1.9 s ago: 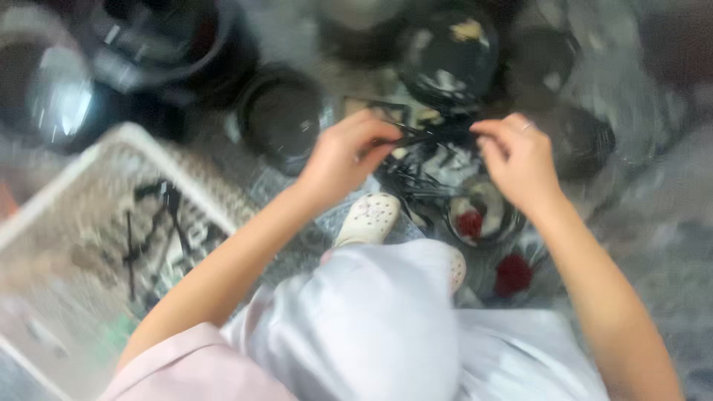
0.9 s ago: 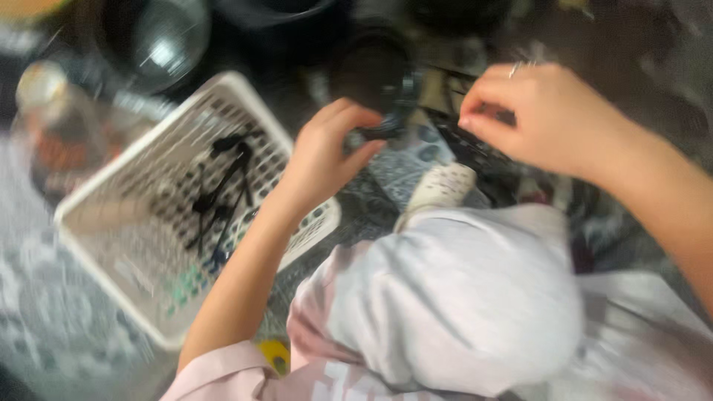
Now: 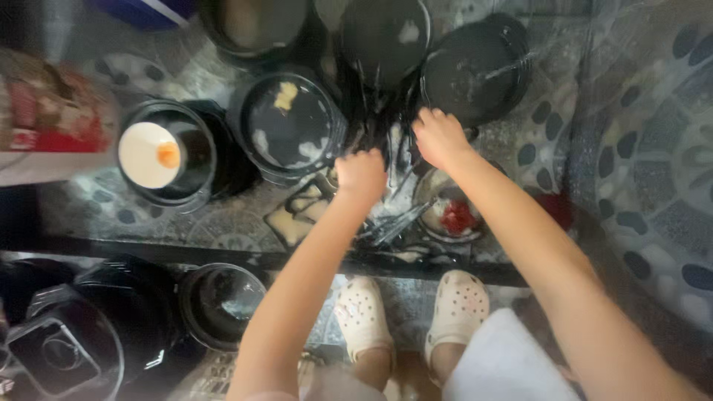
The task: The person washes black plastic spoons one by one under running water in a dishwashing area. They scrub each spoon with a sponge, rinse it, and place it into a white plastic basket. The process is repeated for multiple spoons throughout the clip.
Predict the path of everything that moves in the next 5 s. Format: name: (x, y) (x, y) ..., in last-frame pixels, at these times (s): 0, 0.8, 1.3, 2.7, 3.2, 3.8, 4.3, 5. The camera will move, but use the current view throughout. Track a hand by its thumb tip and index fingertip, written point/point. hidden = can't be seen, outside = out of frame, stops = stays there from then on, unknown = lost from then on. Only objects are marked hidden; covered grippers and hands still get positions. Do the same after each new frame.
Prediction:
black plastic spoon: hidden (402, 143) (500, 34) (528, 4) (510, 10) (526, 5) (509, 12) (325, 99)
left hand: (384, 175)/(372, 160) (387, 161)/(377, 151) (451, 53)/(456, 61) (495, 35)/(497, 30) (465, 38)/(462, 30) (475, 39)/(473, 24) (464, 53)/(456, 47) (279, 118)/(273, 107)
right hand: (417, 138)/(415, 127) (423, 116)/(420, 106) outside/(554, 0) outside outside outside outside (344, 82)/(348, 97)

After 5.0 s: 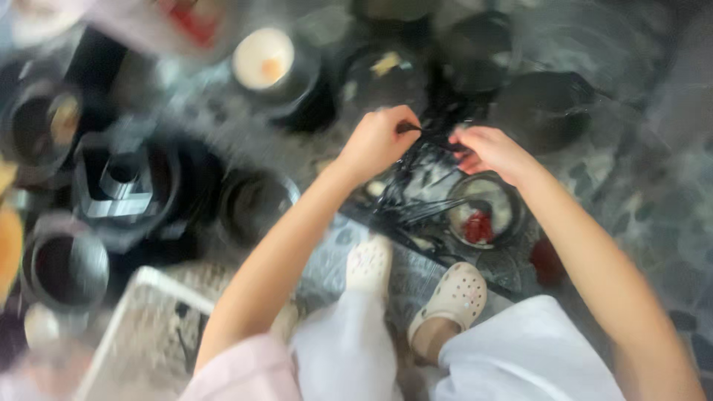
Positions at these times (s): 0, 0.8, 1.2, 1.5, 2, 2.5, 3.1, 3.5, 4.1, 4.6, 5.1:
black plastic spoon: (435, 136) (181, 361) (186, 359) hidden hidden hidden hidden hidden hidden hidden hidden
black plastic spoon: hidden hidden hidden hidden hidden hidden hidden (508, 141) (585, 132) (578, 130) (585, 124)
left hand: (416, 138)/(415, 128) outside (164, 375)/(159, 358) (260, 276)/(256, 249) (447, 184)/(438, 169) (427, 165)/(418, 135) (427, 162)/(421, 155) (495, 152)/(497, 144) (544, 141)/(545, 140) (554, 149)/(553, 139) (530, 139)/(528, 122)
right hand: (459, 132)/(452, 144) (130, 381)/(121, 355) (129, 326)/(130, 313) (258, 239)/(260, 222) (481, 163)/(490, 152) (446, 166)/(455, 157) (449, 142)/(453, 145) (526, 126)/(512, 129) (613, 115)/(607, 126) (589, 120)/(587, 127) (628, 115)/(624, 124)

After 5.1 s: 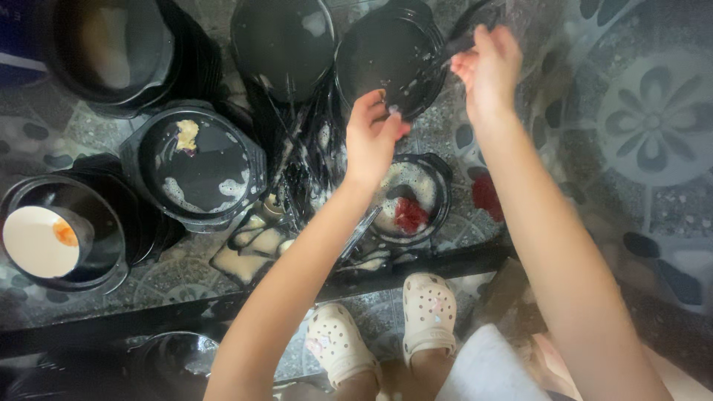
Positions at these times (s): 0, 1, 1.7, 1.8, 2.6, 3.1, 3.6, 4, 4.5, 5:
black plastic spoon: (443, 58) (455, 60) (463, 50) (460, 55) (455, 82) (440, 63) (412, 82) (361, 144) (219, 313) outside
left hand: (397, 113)/(384, 91) (441, 90)/(446, 83) (446, 103)/(443, 106) (442, 106)/(437, 106) (415, 112)/(412, 105) (406, 104)/(403, 92) (393, 108)/(385, 90) (345, 182)/(343, 172) (213, 373)/(201, 363) outside
right hand: (481, 17)/(484, 30) (471, 32)/(486, 13) (498, 23)/(464, 28) (509, 21)/(470, 26) (501, 17)/(489, 14) (474, 18)/(479, 9) (440, 62)/(436, 44) (377, 127)/(379, 118) (246, 266)/(237, 245) outside

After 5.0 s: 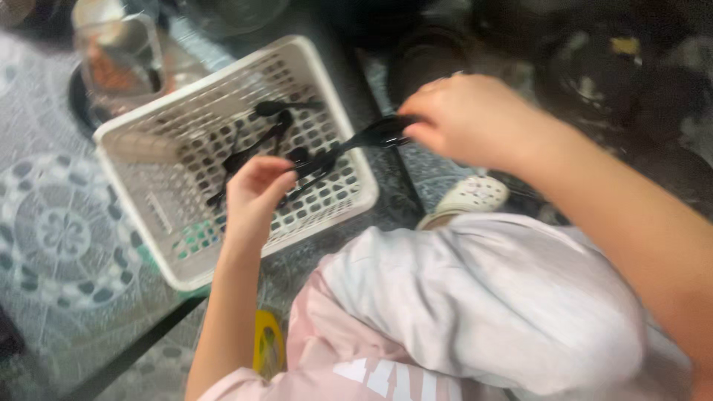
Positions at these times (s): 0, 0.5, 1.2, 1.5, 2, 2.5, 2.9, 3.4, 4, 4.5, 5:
black plastic spoon: (351, 143) (283, 155) hidden hidden hidden hidden hidden hidden hidden hidden hidden
black plastic spoon: hidden hidden hidden hidden hidden hidden (687, 255) (711, 277) outside outside outside
left hand: (292, 178)/(286, 168) (285, 165)/(279, 156) (638, 210)/(623, 199) (619, 219)/(606, 201) (554, 201)/(542, 194) (569, 188)/(558, 187) (658, 190)/(650, 181) (703, 242)/(702, 240) outside (707, 211)/(700, 211) outside
right hand: (409, 135)/(405, 118) (404, 136)/(392, 120) (640, 216)/(649, 199) (614, 221)/(620, 215) (572, 205)/(578, 204) (589, 207)/(598, 210) (707, 288)/(698, 286) outside outside/(704, 270) outside outside

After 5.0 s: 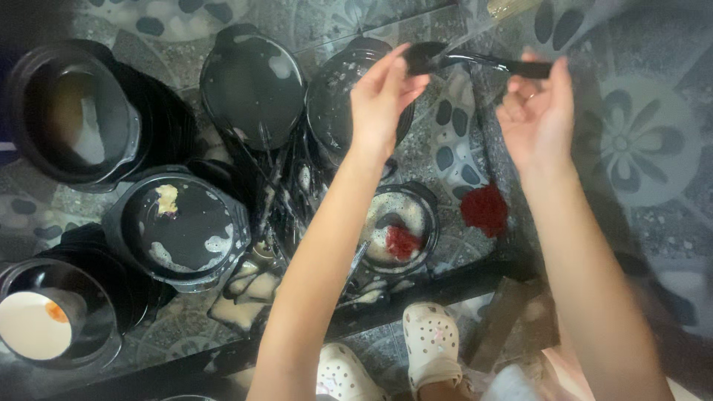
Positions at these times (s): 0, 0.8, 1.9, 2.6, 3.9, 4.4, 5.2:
black plastic spoon: (474, 60) (427, 58) (392, 81) (433, 97) (357, 144) (248, 234) (345, 120)
left hand: (400, 61)/(407, 47) (378, 46)/(362, 24) (324, 95)/(328, 81) (414, 136)/(418, 118) (327, 179)/(314, 159) (158, 311)/(161, 277) (345, 135)/(359, 138)
right hand: (564, 61)/(531, 58) (473, 75)/(469, 57) (459, 64)/(436, 54) (457, 52)/(437, 72) (395, 110)/(386, 101) (310, 156)/(299, 152) (356, 87)/(341, 64)

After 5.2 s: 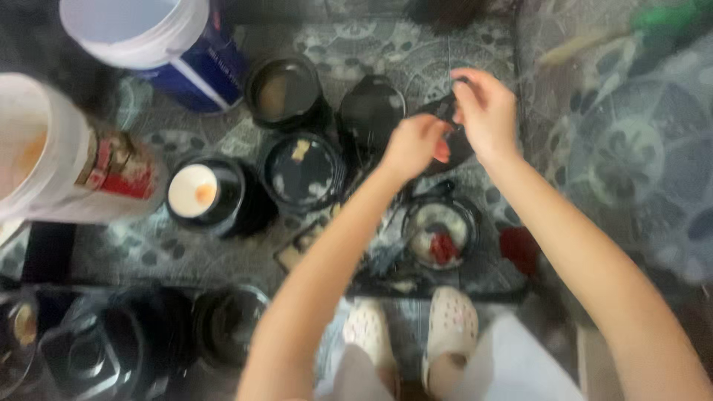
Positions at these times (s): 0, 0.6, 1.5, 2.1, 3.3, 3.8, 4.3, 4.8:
black plastic spoon: (444, 111) (501, 103) (496, 128) (456, 151) outside hidden hidden hidden
left hand: (441, 122)/(446, 131) (493, 115)/(500, 118) (493, 133)/(502, 132) (443, 164)/(446, 172) outside (233, 390)/(227, 390) (352, 191)/(349, 188) (340, 251)/(338, 243)
right hand: (458, 89)/(454, 79) (517, 115)/(513, 109) (501, 137)/(493, 117) (480, 141)/(471, 127) outside (248, 355)/(249, 356) (418, 183)/(425, 184) (371, 231)/(367, 226)

